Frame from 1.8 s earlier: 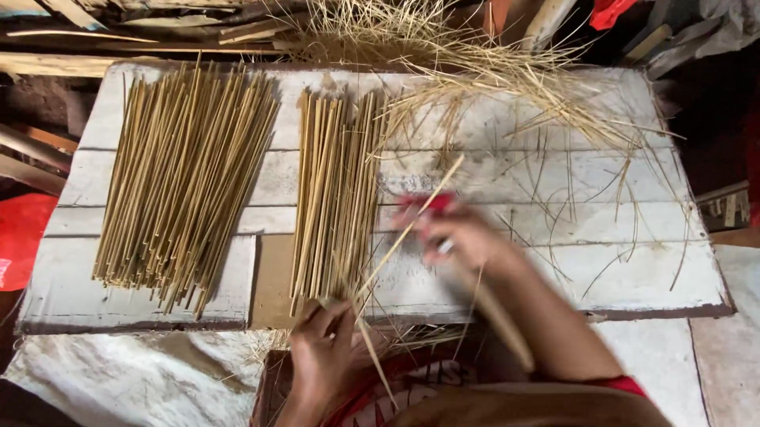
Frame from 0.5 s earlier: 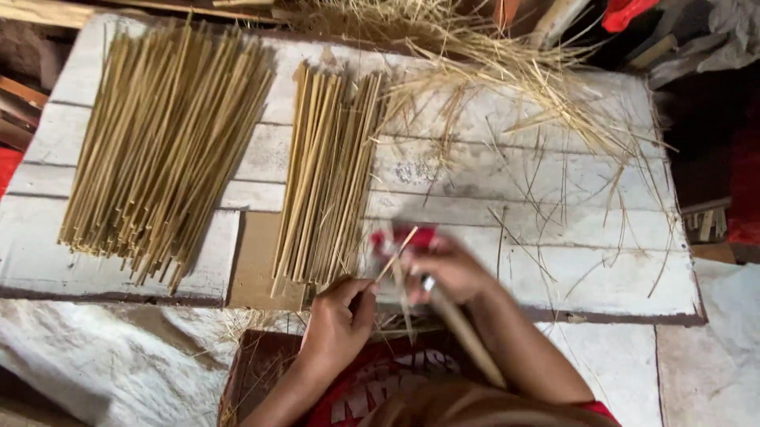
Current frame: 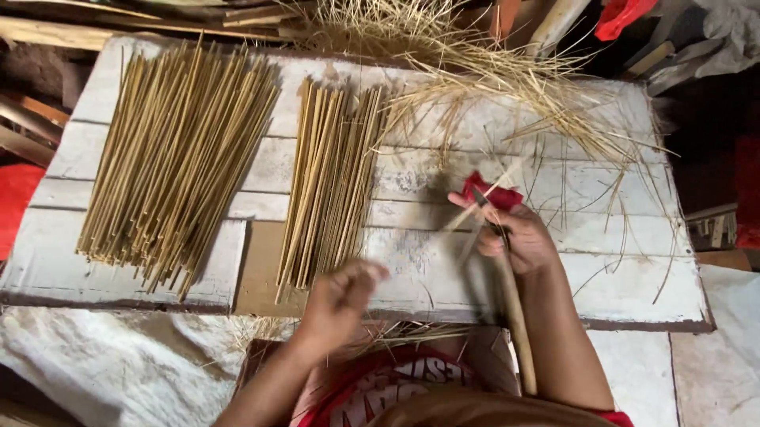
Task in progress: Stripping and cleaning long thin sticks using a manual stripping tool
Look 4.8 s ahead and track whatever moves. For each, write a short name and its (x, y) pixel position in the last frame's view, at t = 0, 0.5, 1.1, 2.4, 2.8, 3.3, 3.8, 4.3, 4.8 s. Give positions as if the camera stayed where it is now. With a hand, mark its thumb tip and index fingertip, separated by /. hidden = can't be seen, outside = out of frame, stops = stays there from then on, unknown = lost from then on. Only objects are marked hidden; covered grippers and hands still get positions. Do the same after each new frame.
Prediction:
long wooden-handled stripping knife: (509, 287) (516, 311) (509, 295) (467, 320) (535, 279) (481, 305) (443, 328) (450, 330) (498, 301)
thin bamboo stick: (360, 267) (293, 163) (422, 227) (397, 259) (390, 268) (393, 266) (395, 268) (397, 275) (384, 277)
left hand: (371, 280)/(384, 283) (331, 200)/(343, 206) (273, 273)/(240, 242) (365, 293)/(374, 283) (361, 304)/(370, 290) (368, 301)/(377, 291) (375, 310)/(387, 283) (375, 318)/(387, 311) (369, 321)/(383, 308)
right hand: (488, 213)/(475, 211) (499, 235)/(487, 204) (482, 211)/(462, 204) (426, 262)/(414, 264) (511, 192)/(498, 160) (442, 236)/(440, 233) (400, 284)/(392, 297) (402, 279)/(380, 256) (458, 232)/(437, 206)

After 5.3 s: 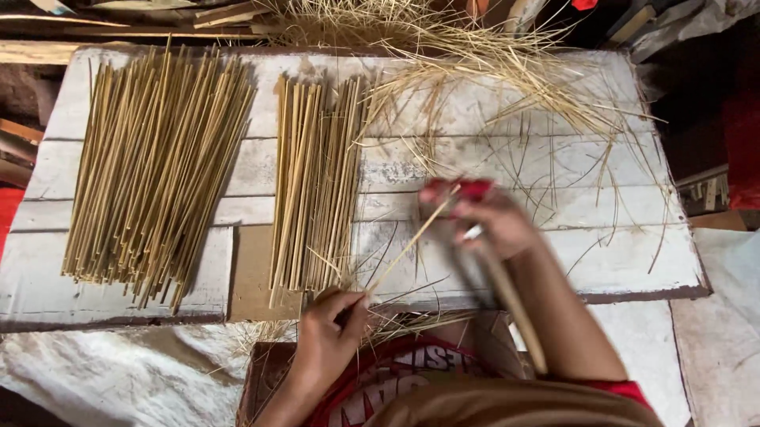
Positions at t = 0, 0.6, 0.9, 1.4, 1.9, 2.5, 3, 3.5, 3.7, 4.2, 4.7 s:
long wooden-handled stripping knife: (499, 280) (530, 260) (459, 307) (473, 293) (450, 303) (399, 247) (430, 261) (455, 302) (461, 302) (450, 317) (451, 323)
thin bamboo stick: (389, 268) (382, 271) (369, 283) (360, 281) (350, 277) (189, 185) hidden hidden hidden hidden hidden
thin bamboo stick: hidden hidden hidden hidden hidden hidden hidden (277, 179) (344, 198) (404, 234) (410, 232)
left hand: (363, 304)/(371, 301) (350, 312)/(356, 312) (360, 295)/(363, 297) (351, 292)/(350, 293) (347, 281)/(347, 287) (211, 217)/(200, 221) (214, 192)/(200, 197) (272, 231)/(274, 231) (310, 260)/(310, 253) (358, 294)/(361, 292) (366, 294)/(373, 294)
right hand: (452, 210)/(437, 194) (508, 168)/(483, 152) (410, 243)/(379, 225) (424, 228)/(408, 220) (403, 246)/(386, 233) (324, 176)/(313, 166) (371, 191)/(363, 184) (417, 238)/(407, 237) (422, 218)/(411, 227) (396, 257)/(374, 225) (395, 272)/(372, 231)

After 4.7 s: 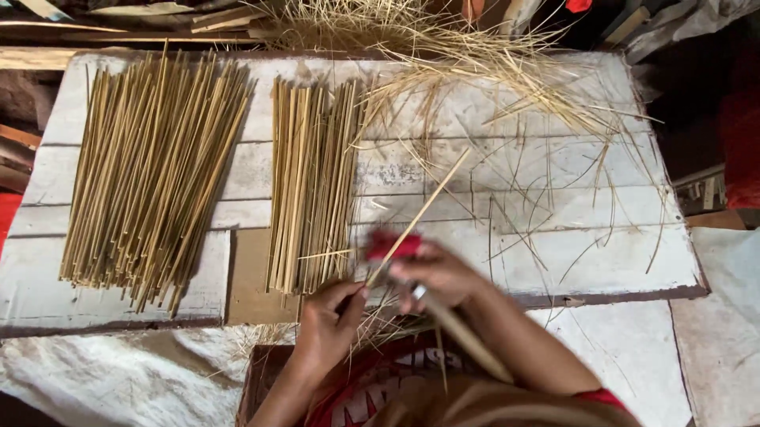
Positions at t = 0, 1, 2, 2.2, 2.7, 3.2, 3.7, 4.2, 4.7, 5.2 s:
long wooden-handled stripping knife: (449, 323) (446, 329) (504, 268) (514, 269) (502, 267) (542, 256) (502, 261) (477, 279) (471, 288) (443, 314)
thin bamboo stick: (407, 231) (408, 236) (405, 245) (389, 240) (394, 256) (397, 261) (384, 257) (365, 269) (354, 287) (360, 292)
left hand: (364, 294)/(371, 294) (366, 305)/(378, 309) (359, 308)/(362, 305) (356, 299)/(359, 286) (359, 301)/(366, 291) (347, 320)/(351, 311) (341, 303)/(342, 292) (339, 291)/(335, 288) (347, 299)/(336, 275) (361, 298)/(368, 296)
right hand: (392, 273)/(369, 232) (394, 282)/(372, 278) (458, 198)/(440, 179) (479, 186)/(467, 164) (474, 185)/(450, 181) (531, 170)/(503, 152) (467, 187)/(444, 164) (412, 201)/(415, 190) (427, 216)/(413, 213) (388, 258)/(373, 246)

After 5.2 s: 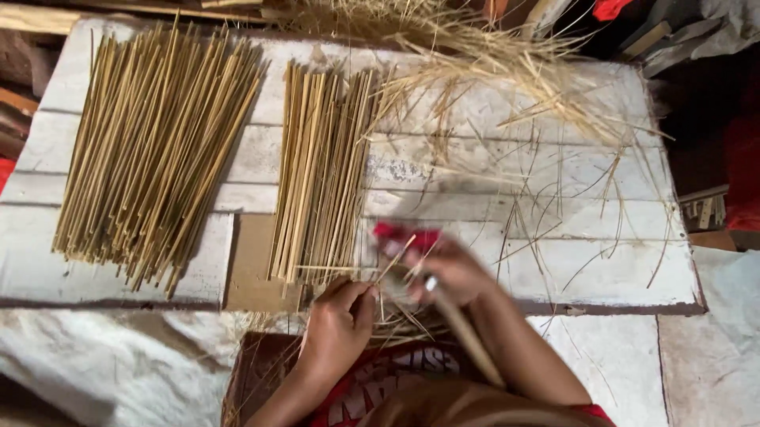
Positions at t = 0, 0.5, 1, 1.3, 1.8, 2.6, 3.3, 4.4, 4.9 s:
long wooden-handled stripping knife: (452, 317) (510, 288) (521, 300) (482, 301) (497, 310) (516, 279) (450, 327) (517, 278) (516, 282)
thin bamboo stick: (368, 288) (345, 251) (306, 152) (391, 241) (422, 245) (408, 261) (399, 262) (391, 271) (391, 263)
left hand: (368, 294)/(376, 292) (356, 248)/(364, 272) (333, 182)/(345, 178) (370, 253)/(378, 247) (392, 265)/(391, 260) (363, 306)/(372, 303) (368, 308)/(384, 282) (359, 327)/(372, 311) (359, 316)/(364, 301)
right hand: (401, 256)/(383, 242) (492, 210)/(480, 196) (508, 230)/(498, 213) (456, 220)/(447, 216) (463, 231)/(449, 218) (484, 204)/(473, 193) (400, 279)/(377, 251) (489, 199)/(473, 162) (519, 186)/(481, 161)

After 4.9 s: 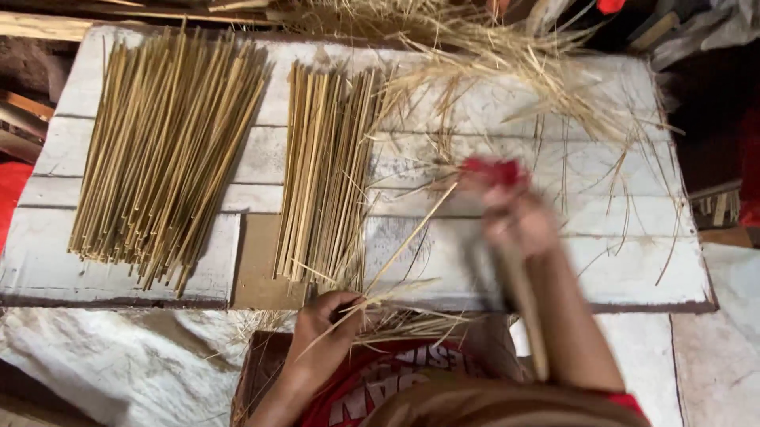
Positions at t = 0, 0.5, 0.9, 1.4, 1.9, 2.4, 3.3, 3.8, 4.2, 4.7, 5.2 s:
long wooden-handled stripping knife: (517, 276) (511, 281) (531, 265) (513, 278) (492, 294) (432, 318) (437, 316) (464, 305) (511, 301) (433, 321) (517, 279)
thin bamboo stick: (392, 261) (392, 261) (378, 282) (376, 279) (372, 276) (376, 269) (370, 281) (372, 285) (363, 291) (390, 260) (370, 267)
left hand: (362, 313)/(367, 299) (367, 301)/(365, 295) (354, 306)/(359, 306) (361, 290)/(360, 294) (358, 288)/(357, 289) (360, 274)/(363, 270) (366, 284)/(372, 276) (378, 288)/(379, 294) (369, 298)/(372, 295) (363, 291)/(370, 280) (321, 318)/(327, 319)
right hand: (517, 182)/(479, 158) (482, 202)/(468, 171) (511, 183)/(484, 167) (486, 192)/(457, 176) (454, 217)/(453, 197) (389, 276)/(387, 287) (396, 272)/(391, 269) (424, 245)/(433, 254) (491, 227)/(467, 200) (387, 275)/(391, 294) (494, 193)/(470, 177)

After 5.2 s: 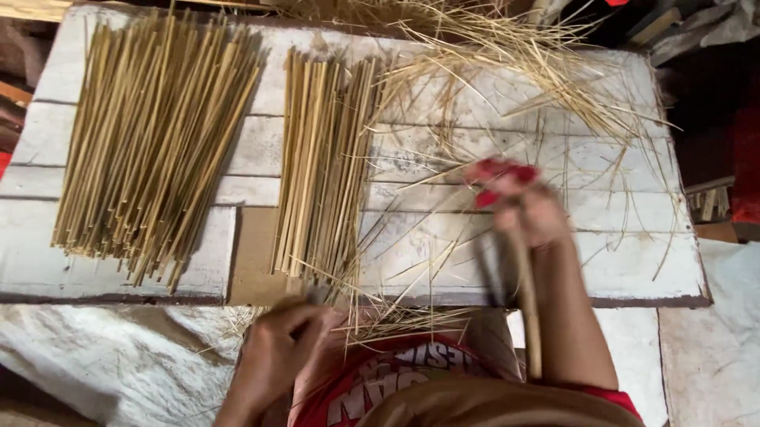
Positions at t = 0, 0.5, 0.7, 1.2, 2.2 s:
long wooden-handled stripping knife: (525, 275) (386, 230) (367, 225) (471, 261) (504, 297)
thin bamboo stick: (374, 261) (188, 164) hidden hidden hidden
thin bamboo stick: hidden hidden hidden (299, 155) (447, 219)
left hand: (324, 314)/(330, 314) (201, 199)/(189, 200) (201, 201)/(193, 203) (315, 215)/(302, 217) (381, 277)/(387, 273)
right hand: (504, 187)/(479, 170) (295, 150)/(290, 141) (286, 158)/(282, 151) (418, 174)/(421, 176) (480, 219)/(455, 194)

